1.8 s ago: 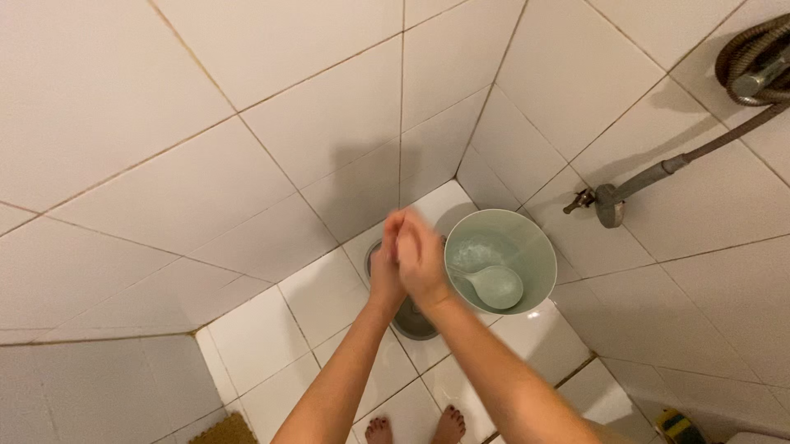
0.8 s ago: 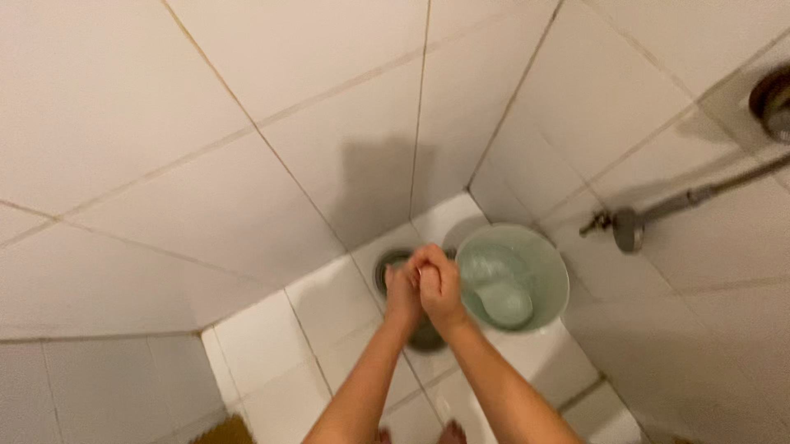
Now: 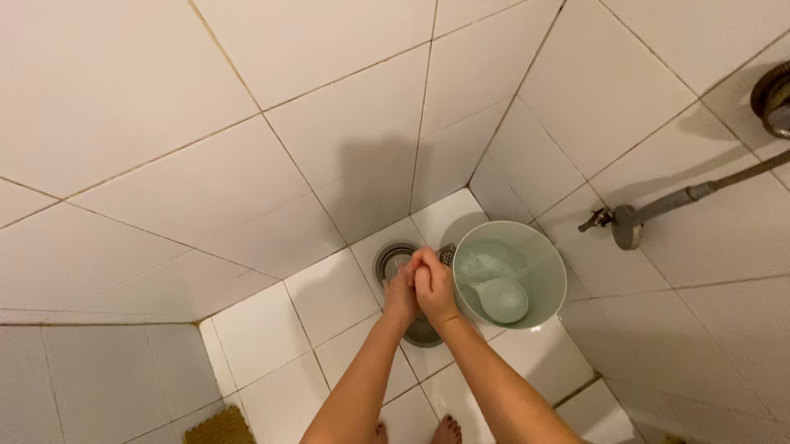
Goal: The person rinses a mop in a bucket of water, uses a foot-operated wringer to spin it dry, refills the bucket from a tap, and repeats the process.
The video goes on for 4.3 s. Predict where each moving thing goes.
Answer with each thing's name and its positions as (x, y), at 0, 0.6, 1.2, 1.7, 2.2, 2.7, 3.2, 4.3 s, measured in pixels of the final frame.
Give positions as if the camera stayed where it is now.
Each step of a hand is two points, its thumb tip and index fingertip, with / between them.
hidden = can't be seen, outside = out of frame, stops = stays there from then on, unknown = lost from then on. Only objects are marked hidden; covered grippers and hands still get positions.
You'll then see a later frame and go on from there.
spin mop with metal handle and green head: (401, 269) (398, 271) (402, 268) (409, 269) (408, 278) (393, 276) (413, 261) (198, 310)
left hand: (428, 271)/(423, 267) (433, 275)/(420, 246) (432, 269)/(429, 258) (432, 267)/(428, 229) (433, 274)/(431, 247) (420, 287)/(414, 266) (428, 241)/(421, 233) (192, 315)/(146, 283)
right hand: (421, 263)/(414, 265) (419, 263)/(410, 265) (430, 259)/(424, 265) (425, 246)/(417, 255) (422, 257)/(414, 262) (413, 275)/(404, 276) (410, 291)/(422, 251) (227, 313)/(234, 303)

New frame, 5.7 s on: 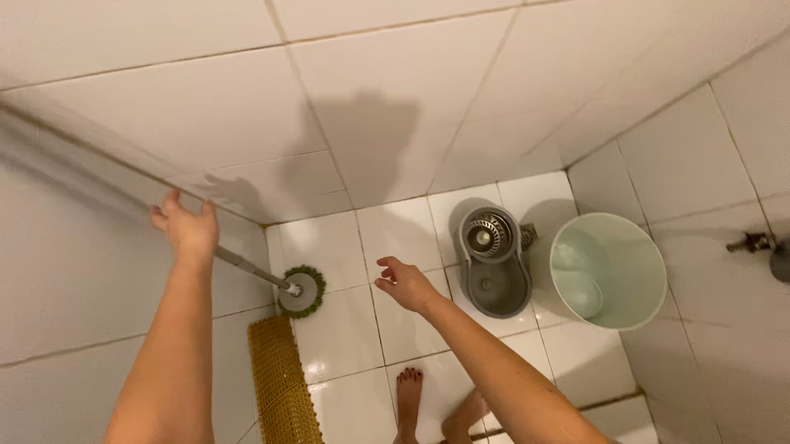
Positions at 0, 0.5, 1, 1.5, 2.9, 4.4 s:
gray mop bucket with spin wringer: (492, 259) (492, 259) (492, 259) (507, 250) (506, 247) (554, 216)
left hand: (208, 203)/(173, 194) (446, 275)/(438, 258) (468, 289)/(462, 279) (452, 296)/(444, 285) (428, 288)/(439, 285) (479, 276)/(471, 266)
right hand: (376, 281)/(381, 263) (470, 293)/(480, 276) (499, 292)/(505, 304) (495, 319)/(502, 319) (431, 281)/(442, 270) (504, 241)/(515, 231)

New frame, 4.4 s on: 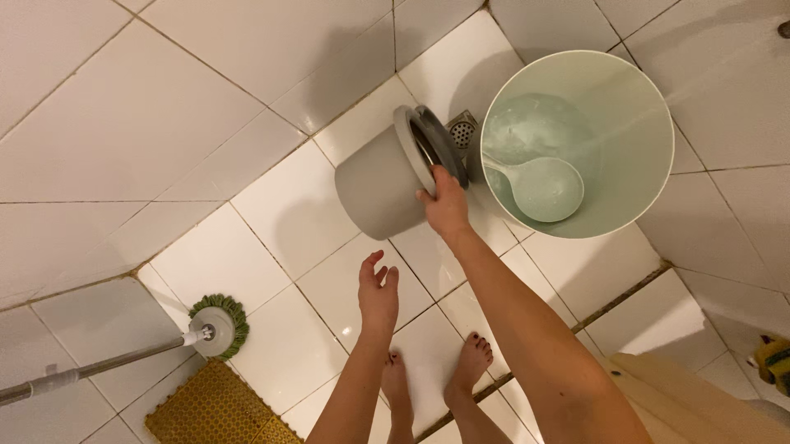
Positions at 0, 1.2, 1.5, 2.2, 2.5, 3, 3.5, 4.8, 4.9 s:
gray mop bucket with spin wringer: (401, 170) (430, 75) (435, 75) (390, 217) (378, 239) (247, 274) (239, 260) (247, 282) (247, 282)
left hand: (394, 269)/(381, 253) (394, 264)/(384, 249) (390, 270)/(380, 256) (342, 279)/(333, 267) (349, 296)/(335, 302) (263, 345)/(264, 348) (261, 328)/(273, 323) (234, 267)/(231, 262) (290, 223)/(286, 217)
right hand: (419, 192)/(432, 166) (446, 123)/(470, 105) (449, 122)/(478, 104) (387, 283)/(384, 259) (384, 328)/(368, 306) (336, 367)/(330, 327) (309, 319)/(321, 296) (381, 215)/(377, 204) (428, 185)/(425, 169)

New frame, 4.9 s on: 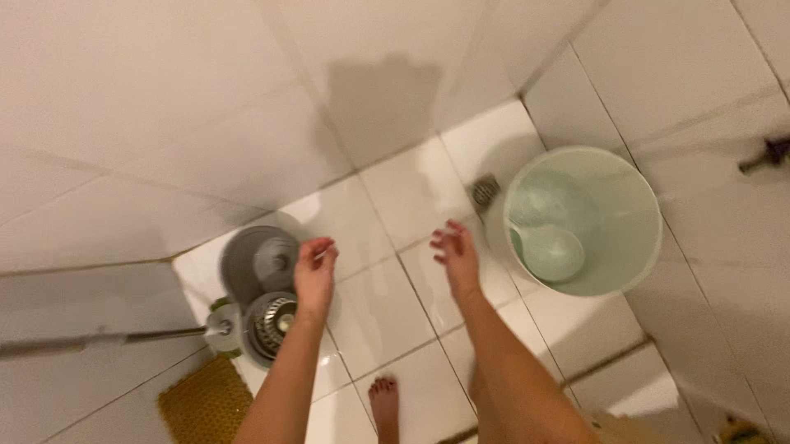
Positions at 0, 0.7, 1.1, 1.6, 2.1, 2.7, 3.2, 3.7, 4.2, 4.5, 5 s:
pale green plastic water dipper: (549, 250) (549, 250) (520, 240) (528, 228) (353, 322) (265, 376) (262, 392) (192, 354) (167, 303) (295, 264) (348, 245)
left hand: (331, 247)/(327, 242) (487, 257)/(466, 237) (486, 259)/(466, 235) (485, 268)/(471, 251) (310, 316)/(316, 296) (280, 366)/(278, 341) (274, 370)/(267, 350) (199, 342)/(192, 332) (185, 322)/(170, 305) (278, 347)/(250, 360) (296, 332)/(301, 344)
right hand: (444, 237)/(443, 224) (537, 255)/(566, 241) (542, 268)/(544, 273) (543, 273)/(537, 278) (436, 270)/(393, 245) (350, 387)/(347, 370) (333, 405)/(344, 394) (252, 367)/(264, 368) (238, 332)/(226, 351) (333, 317)/(337, 320) (378, 292)/(380, 295)

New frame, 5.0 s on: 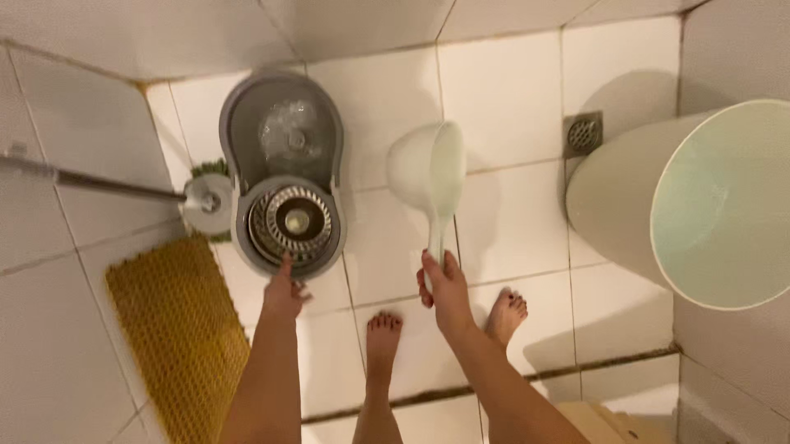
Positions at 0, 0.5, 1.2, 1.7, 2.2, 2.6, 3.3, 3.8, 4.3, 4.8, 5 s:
gray mop bucket with spin wringer: (284, 174) (292, 152) (395, 174) (491, 151) (484, 128) (468, 105) (566, 113) (568, 137) (557, 113) (473, 131) (476, 130)
pale green plastic water dipper: (430, 175) (418, 172) (531, 239) (586, 222) (681, 226) (650, 241) (716, 177) outside (786, 105) (752, 75) (747, 71)
left hand: (286, 258)/(287, 272) (294, 239)/(275, 255) (385, 136)/(357, 127) (521, 129)/(554, 72) (552, 137)/(561, 82) (532, 117)/(558, 51) (524, 136)/(527, 88) (552, 128)/(582, 92) (541, 100)/(537, 55) (395, 130)/(375, 152) (397, 138)/(389, 154)
right hand: (426, 253)/(424, 256) (430, 253)/(424, 258) (549, 327)/(543, 335) (629, 336)/(607, 336) (691, 290)/(666, 290) (631, 277)/(649, 265) outside outside outside outside outside

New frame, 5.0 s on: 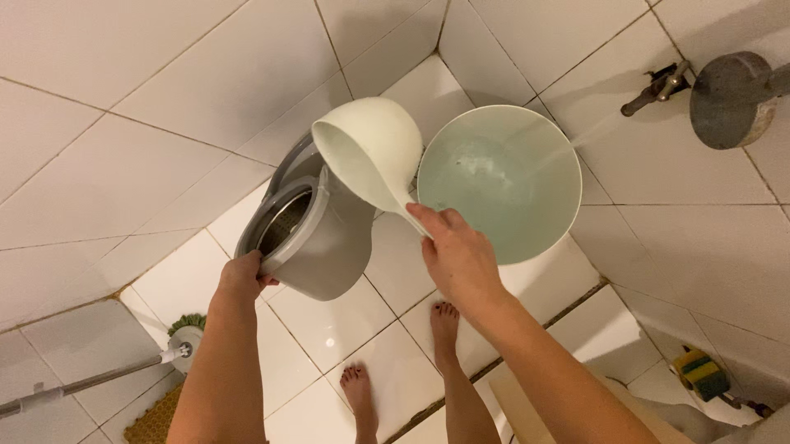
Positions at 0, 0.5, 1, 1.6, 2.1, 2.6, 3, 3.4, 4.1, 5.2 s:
spin mop with metal handle and green head: (105, 376) (105, 376) (105, 376) (105, 376) (105, 376) (105, 376) (105, 376) (105, 376) outside outside
gray mop bucket with spin wringer: (309, 222) (307, 213) (309, 207) (297, 196) (225, 203) (201, 260) (168, 341) (171, 373) (195, 344) outside
pale green plastic water dipper: (370, 154) (334, 140) (392, 130) (475, 210) (497, 214) (478, 205) (478, 205) (478, 205) hidden hidden
left hand: (258, 253)/(263, 263) (270, 231)/(240, 236) (269, 221)/(213, 199) (340, 176)/(343, 133) (290, 190)/(300, 137) (258, 218)/(250, 178) (176, 316)/(166, 274) (168, 427)/outside outside outside
right hand: (428, 240)/(413, 206) (411, 231)/(387, 203) (447, 234)/(425, 200) (493, 255)/(489, 232) (489, 255)/(493, 234) (422, 260)/(431, 230) (293, 328)/(312, 303) (163, 433)/(222, 372) (226, 376)/(253, 354) outside

